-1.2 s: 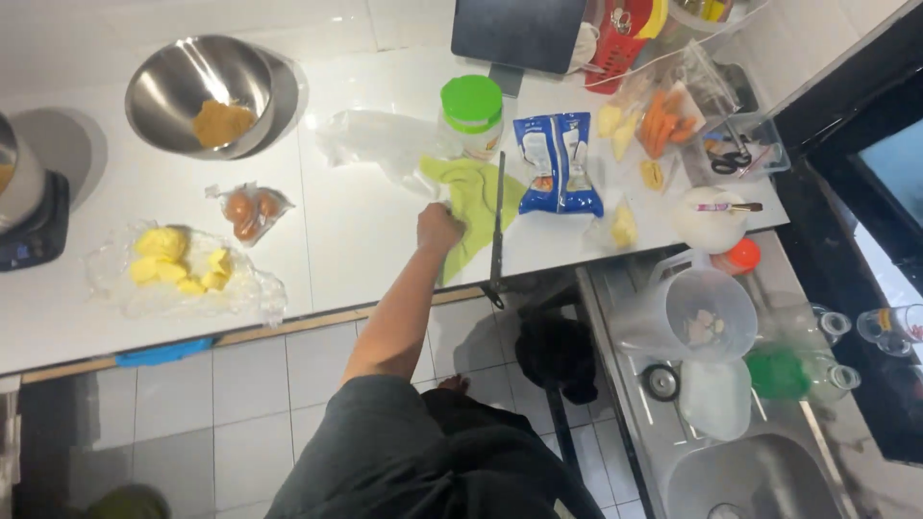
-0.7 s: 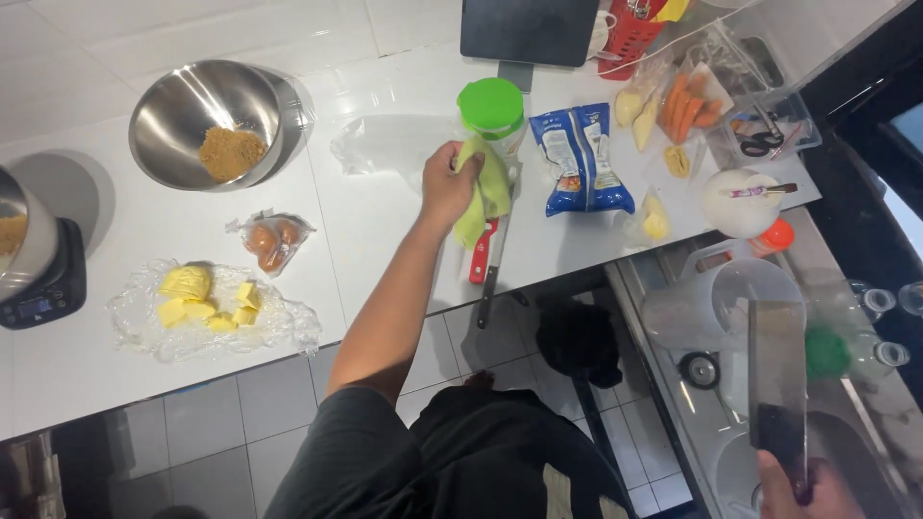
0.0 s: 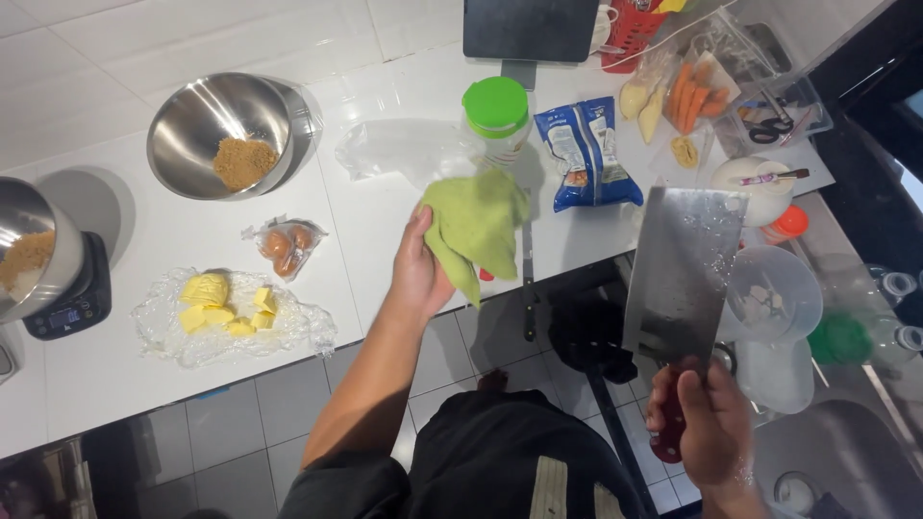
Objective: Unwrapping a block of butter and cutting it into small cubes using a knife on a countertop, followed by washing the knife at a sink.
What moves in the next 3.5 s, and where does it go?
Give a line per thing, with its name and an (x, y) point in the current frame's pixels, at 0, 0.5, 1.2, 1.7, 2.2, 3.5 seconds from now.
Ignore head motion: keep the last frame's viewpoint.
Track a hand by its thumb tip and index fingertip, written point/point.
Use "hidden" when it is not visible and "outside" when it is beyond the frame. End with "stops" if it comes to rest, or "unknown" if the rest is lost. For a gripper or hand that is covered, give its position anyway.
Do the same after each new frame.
light green cloth: (476, 228) (636, 389) (753, 502) (725, 492) (683, 483) (393, 64)
steel cleaver with dark red handle: (682, 296) (672, 316) outside (748, 470) (695, 390) (586, 223)
left hand: (429, 206)/(465, 195) (636, 377)/(638, 333) (729, 494)/(742, 465) (740, 473)/(706, 436) (684, 460)/(669, 425) (381, 61)/(385, 59)
right hand: (684, 372)/(668, 379) (685, 410)/(680, 431) outside outside (706, 517)/(717, 501) (608, 312)/(602, 324)

